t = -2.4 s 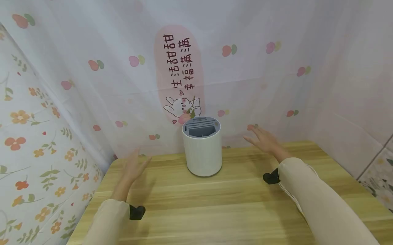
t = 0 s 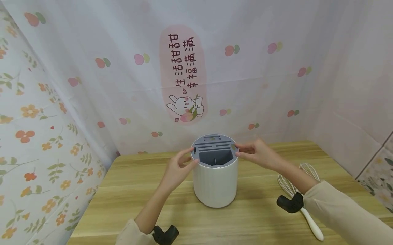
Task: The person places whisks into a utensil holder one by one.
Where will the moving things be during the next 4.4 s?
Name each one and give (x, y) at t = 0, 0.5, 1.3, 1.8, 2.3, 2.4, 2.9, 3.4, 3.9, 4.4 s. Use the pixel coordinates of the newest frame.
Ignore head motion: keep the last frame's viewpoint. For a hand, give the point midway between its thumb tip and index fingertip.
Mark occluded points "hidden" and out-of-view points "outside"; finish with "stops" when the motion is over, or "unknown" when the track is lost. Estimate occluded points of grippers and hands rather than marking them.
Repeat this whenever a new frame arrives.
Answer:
white utensil holder with gray top: (215, 172) (218, 179) (219, 190) stops
white wire whisk: (296, 197) (296, 197) (296, 197) (296, 197) (296, 197) (296, 197) (296, 197) (298, 195) (296, 185) (287, 171)
left hand: (199, 155) (201, 162) (199, 175) stops
right hand: (238, 151) (242, 157) (245, 170) (273, 160) (302, 189) (306, 196) (314, 215) (314, 215) (311, 204) (298, 190)

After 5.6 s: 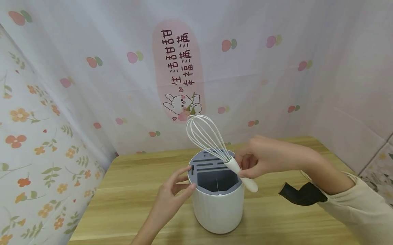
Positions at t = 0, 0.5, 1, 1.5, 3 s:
white wire whisk: (230, 161) (203, 159) (191, 169) (195, 177) (206, 177)
right hand: (243, 177) (214, 173) (204, 180) (206, 185) (224, 175)

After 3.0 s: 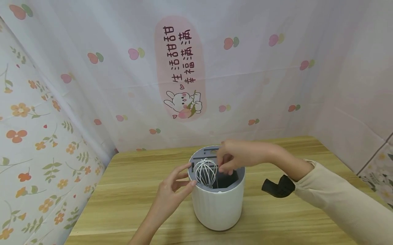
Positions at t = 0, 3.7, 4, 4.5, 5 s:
white wire whisk: hidden (304, 170) (292, 164) (272, 160) (245, 156)
right hand: (224, 173) (315, 180) (303, 174) (284, 171) (256, 168)

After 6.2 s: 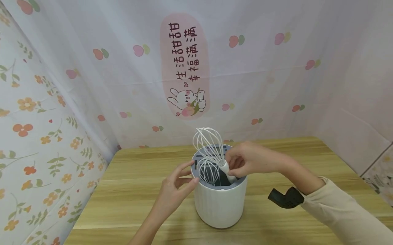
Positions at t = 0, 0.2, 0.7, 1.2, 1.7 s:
white wire whisk: (223, 165) (221, 167) (222, 168) (223, 173) hidden

